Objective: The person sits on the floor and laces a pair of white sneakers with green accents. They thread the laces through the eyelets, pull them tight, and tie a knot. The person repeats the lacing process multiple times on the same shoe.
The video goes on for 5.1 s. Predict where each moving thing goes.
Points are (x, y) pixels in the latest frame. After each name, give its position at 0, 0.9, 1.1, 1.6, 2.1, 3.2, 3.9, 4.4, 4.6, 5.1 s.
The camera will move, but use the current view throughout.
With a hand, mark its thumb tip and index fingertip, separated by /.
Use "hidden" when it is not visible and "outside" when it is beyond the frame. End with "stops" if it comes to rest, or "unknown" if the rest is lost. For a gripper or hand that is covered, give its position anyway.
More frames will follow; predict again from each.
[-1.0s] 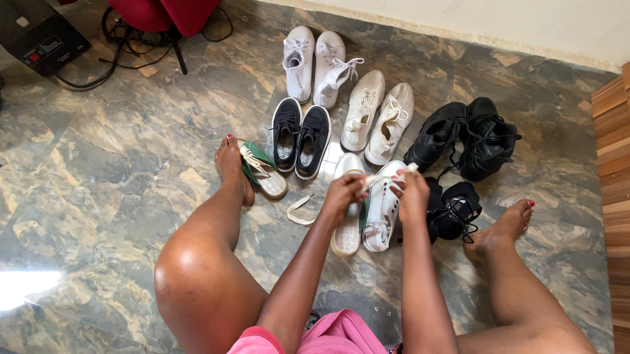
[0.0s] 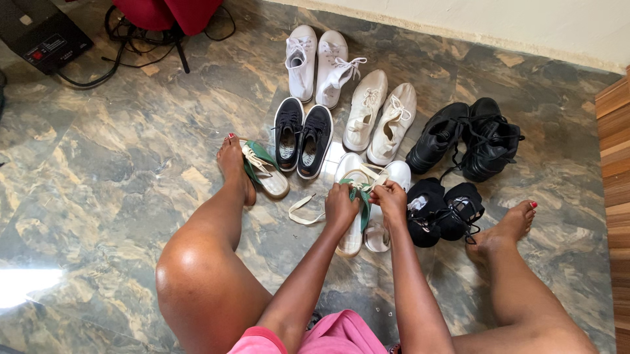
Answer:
cream shoelace: (365, 182) (363, 181) (363, 181) (364, 184) (364, 184) (343, 186) (358, 186) (339, 184) (339, 186) (346, 188)
left hand: (357, 200)/(350, 189) (347, 192)/(347, 191) (348, 192)/(347, 191) (351, 189)/(349, 188) (348, 189)/(347, 188) (313, 139)/(316, 142) (345, 181)/(348, 180) (314, 165)/(316, 162) (318, 166)/(320, 161) (345, 196)/(341, 195)
right hand: (376, 187)/(377, 185) (361, 188)/(362, 191) (358, 190)/(362, 194) (357, 194)/(358, 194) (357, 196)/(356, 194) (362, 202)/(365, 189) (361, 202)/(363, 192) (360, 200)/(367, 196) (352, 205)/(363, 192) (361, 207)/(366, 199)

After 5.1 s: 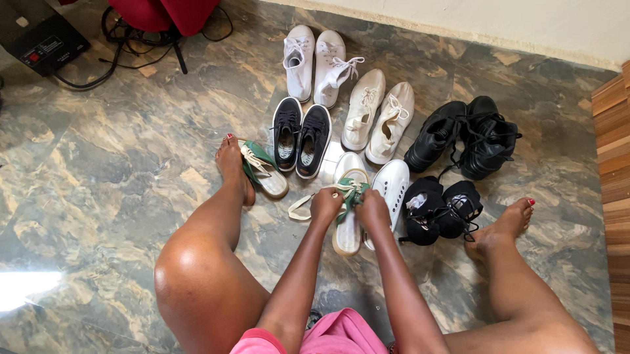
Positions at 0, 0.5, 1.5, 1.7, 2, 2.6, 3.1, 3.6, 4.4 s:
cream shoelace: (344, 188) (345, 188) (319, 193) (317, 189) (345, 175) (372, 178) (366, 181) (355, 184) (353, 186)
left hand: (343, 196)/(339, 195) (341, 196)/(336, 194) (346, 189)/(347, 176) (344, 181)/(342, 173) (340, 154)/(339, 143) (385, 188)/(383, 199) (346, 178)/(349, 181) (345, 173)/(349, 169) (349, 182)/(348, 183)
right hand: (359, 207)/(364, 199) (368, 203)/(373, 197) (363, 198)/(367, 193) (363, 198)/(367, 193) (362, 198)/(367, 193) (381, 174)/(370, 177) (387, 173)/(383, 171) (366, 179)/(368, 176) (358, 201)/(367, 191)

